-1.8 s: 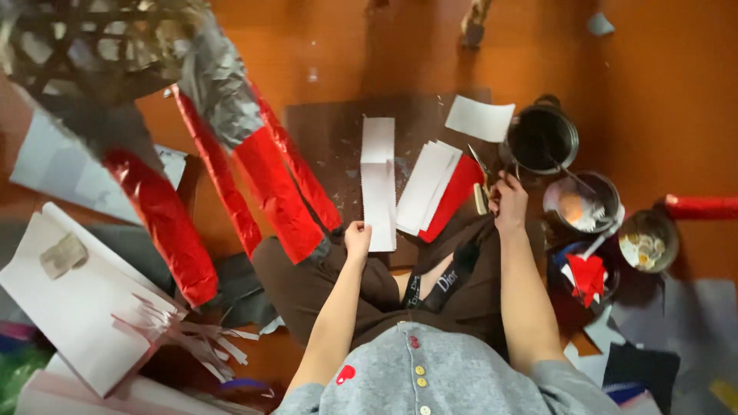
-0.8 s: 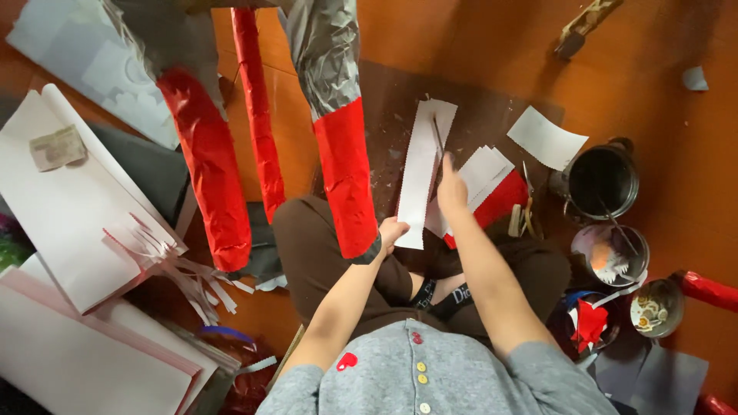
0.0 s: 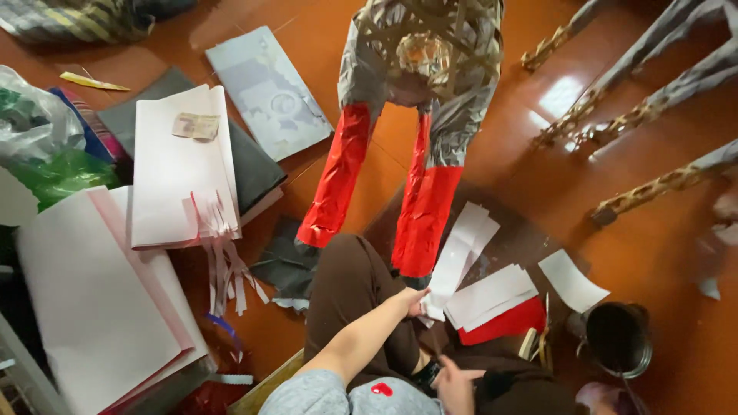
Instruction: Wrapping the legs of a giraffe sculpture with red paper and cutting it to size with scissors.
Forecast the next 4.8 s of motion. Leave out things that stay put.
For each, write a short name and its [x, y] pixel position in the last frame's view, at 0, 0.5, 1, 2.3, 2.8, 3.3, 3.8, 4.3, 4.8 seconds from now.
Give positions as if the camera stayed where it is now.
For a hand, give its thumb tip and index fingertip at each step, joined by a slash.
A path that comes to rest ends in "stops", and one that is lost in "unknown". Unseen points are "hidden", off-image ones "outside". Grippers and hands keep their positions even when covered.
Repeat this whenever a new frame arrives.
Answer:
thin glue brush: [436, 342] [444, 335] [598, 353] [488, 253] [596, 340] [641, 401] stops
red paper strip with white back: [454, 256] [455, 254] [452, 260] [455, 286] [456, 287] [521, 297] [504, 278] [366, 309] [393, 130]
left hand: [438, 284]/[438, 288] [445, 281]/[452, 289] [442, 291]/[443, 293] [441, 332]/[443, 320] [442, 331]/[451, 322] [518, 304]/[521, 287] [495, 265]/[520, 257] [308, 269]/[308, 264] [297, 114]/[294, 120]
right hand: [444, 374]/[440, 356] [456, 372]/[453, 357] [582, 372]/[595, 364] [484, 286]/[483, 275] [596, 345]/[591, 346] [511, 335]/[507, 323] [522, 374]/[528, 370] [436, 332]/[435, 330] [465, 99]/[472, 108]

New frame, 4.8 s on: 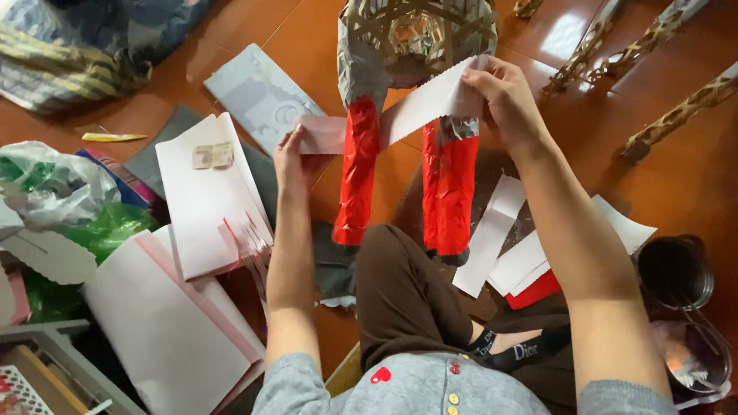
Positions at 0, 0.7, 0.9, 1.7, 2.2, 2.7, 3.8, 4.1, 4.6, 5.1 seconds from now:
woven bamboo animal sculpture with red legs: [413, 69] [413, 69] [413, 69] [433, 53] [417, 47] [416, 49] [416, 50] [404, 64] [383, 63] [383, 63]
thin glue brush: [698, 329] [698, 329] [698, 329] [698, 329] [698, 329] [698, 329] [698, 329] [698, 329] [698, 329] [697, 296]
red paper strip with white back: [398, 121] [409, 114] [410, 117] [368, 84] [349, 92] [363, 99] [343, 123] [354, 106] [347, 105] [347, 105]
red paper strip with white back: [490, 235] [490, 235] [490, 235] [490, 235] [490, 235] [490, 235] [490, 235] [490, 235] [500, 224] [498, 221]
left hand: [302, 126]/[300, 133] [378, 113]/[380, 111] [382, 117]/[387, 102] [362, 77]/[362, 69] [327, 83]/[333, 92] [353, 90]/[354, 90] [348, 115]/[354, 97] [326, 125]/[360, 129] [473, 266]/[468, 264] [472, 269]/[462, 260]
right hand: [463, 75]/[472, 82] [442, 87]/[457, 103] [450, 96]/[464, 112] [357, 35]/[379, 50] [340, 75]/[333, 24] [343, 50]/[325, 23] [334, 65]/[322, 19] [374, 59]/[379, 17] [498, 275]/[504, 260] [691, 309]/[695, 301]

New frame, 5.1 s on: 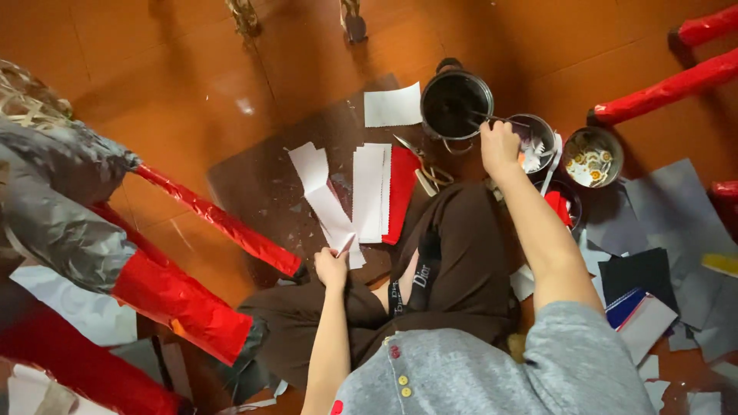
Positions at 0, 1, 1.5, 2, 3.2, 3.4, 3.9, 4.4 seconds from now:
thin glue brush: [484, 119] [307, 184] [349, 260] [369, 265] [330, 189] [353, 194] [471, 130] [443, 222]
red paper strip with white back: [325, 202] [324, 211] [324, 203] [322, 203] [335, 217] [337, 219] [340, 234] [288, 277]
left hand: [348, 253]/[336, 255] [347, 254]/[344, 248] [348, 245]/[351, 242] [338, 241]/[342, 238] [361, 277]/[365, 271] [363, 276]/[369, 270] [347, 238]/[337, 223] [283, 261]/[292, 238]
right hand: [488, 135]/[485, 126] [347, 192]/[338, 183] [385, 268]/[378, 259] [404, 278]/[400, 275] [367, 214]/[354, 197] [374, 197]/[364, 187] [482, 134]/[470, 127] [314, 288]/[310, 290]

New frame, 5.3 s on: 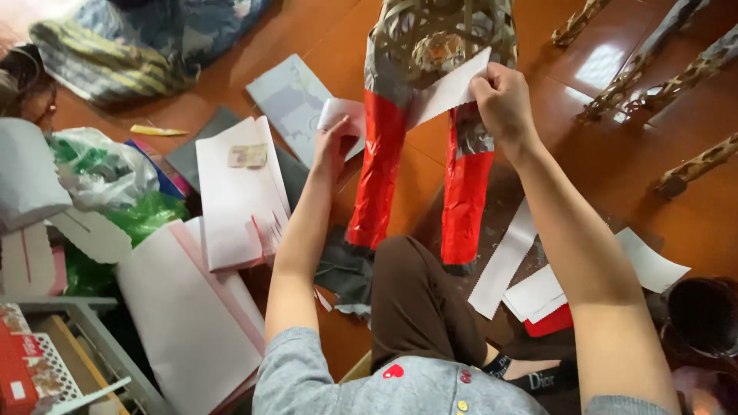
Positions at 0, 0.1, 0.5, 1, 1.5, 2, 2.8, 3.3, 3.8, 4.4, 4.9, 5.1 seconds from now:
woven bamboo animal sculpture with red legs: [436, 75] [436, 75] [436, 75] [436, 75] [436, 75] [458, 94] [463, 80] [460, 82] [463, 80] [461, 85] [450, 96] [446, 101]
red paper strip with white back: [417, 106] [420, 107] [424, 112] [447, 119] [425, 127] [413, 129] [390, 106] [392, 113] [392, 112] [392, 114] [391, 108] [396, 116]
left hand: [349, 117]/[346, 123] [342, 106]/[339, 105] [362, 92]/[346, 109] [413, 108]/[409, 115] [411, 125]/[417, 110] [414, 140]/[416, 121] [371, 87]/[377, 93] [371, 88]/[398, 90] [364, 107]/[364, 88] [380, 107]/[371, 90] [355, 114]/[378, 107] [360, 172]/[376, 171]
right hand: [476, 88]/[477, 100] [484, 82]/[491, 97] [469, 91]/[480, 111] [481, 110]/[488, 129] [460, 122]/[467, 140] [416, 90]/[419, 110] [378, 85]/[396, 18] [375, 71]/[395, 15] [383, 56]/[403, 13] [376, 58]/[398, 10] [430, 79]/[452, 36] [586, 198]/[612, 181]

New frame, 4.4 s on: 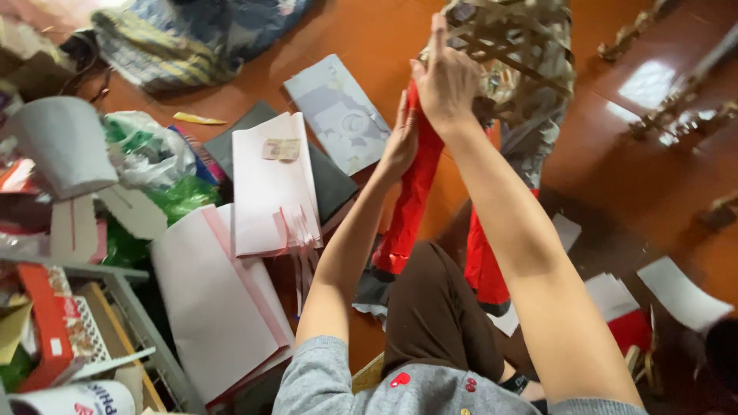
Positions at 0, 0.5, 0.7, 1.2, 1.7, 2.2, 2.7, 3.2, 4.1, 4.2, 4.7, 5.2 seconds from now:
woven bamboo animal sculpture with red legs: [496, 92] [483, 103] stops
thin glue brush: hidden hidden hidden outside outside [722, 368] [735, 317] [558, 225] [570, 349] [669, 366] outside outside
red paper strip with white back: [507, 320] [507, 320] [507, 320] [604, 272] [626, 279] [610, 272] [566, 258] [535, 258] [535, 248] [540, 250] [586, 259] [522, 188]
left hand: [413, 108]/[406, 91] [387, 113]/[410, 108] [386, 170]/[402, 171] [520, 321]/[511, 299] [511, 316]/[506, 303] [512, 310]/[504, 300] [520, 314]/[497, 285] [514, 318]/[501, 303] [506, 295]/[508, 297] [512, 295]/[518, 294] [580, 277]/[577, 257] [479, 201]/[482, 187]
right hand: [414, 60]/[440, 14] [466, 82]/[493, 40] [618, 214]/[647, 199] [675, 364]/[679, 350] outside [697, 388]/[694, 379] [690, 348]/[685, 337] [558, 268]/[551, 255] [582, 393]/[582, 375] [666, 407]/[668, 390] [590, 289]/[592, 283] [581, 191]/[582, 199]

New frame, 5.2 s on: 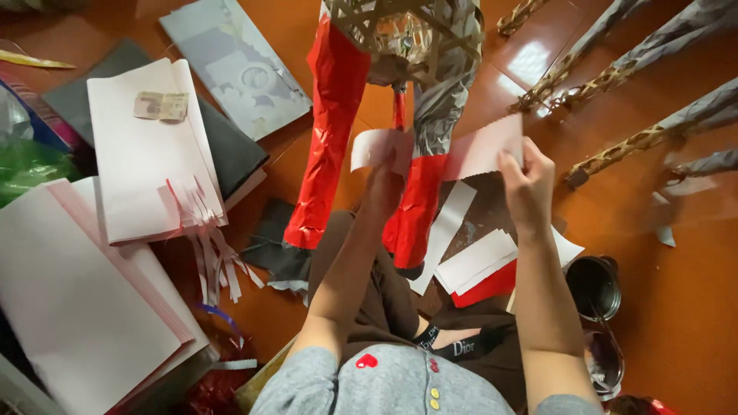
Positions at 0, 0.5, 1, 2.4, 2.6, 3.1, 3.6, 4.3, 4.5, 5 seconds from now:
woven bamboo animal sculpture with red legs: [398, 69] [398, 69] [398, 69] [396, 53] [391, 50] [381, 47] [386, 55] [385, 51] [393, 51] [394, 67]
red paper strip with white back: [455, 156] [391, 137] [401, 136] [442, 128] [436, 126] [420, 128] [416, 128] [424, 128] [427, 135] [429, 133]
left hand: [402, 169]/[404, 154] [393, 130]/[405, 148] [392, 131]/[415, 130] [452, 153]/[408, 106] [455, 158]/[416, 117] [449, 158]/[416, 119] [437, 153]/[407, 112] [453, 156]/[413, 108] [448, 164]/[412, 111] [424, 151]/[410, 149]
right hand: [499, 158]/[500, 166] [404, 130]/[418, 138] [396, 160]/[409, 146] [464, 121]/[458, 130] [449, 119]/[444, 128] [431, 121]/[421, 122] [415, 125]/[406, 128] [444, 91]/[415, 108] [448, 88]/[409, 91] [450, 150]/[417, 139]

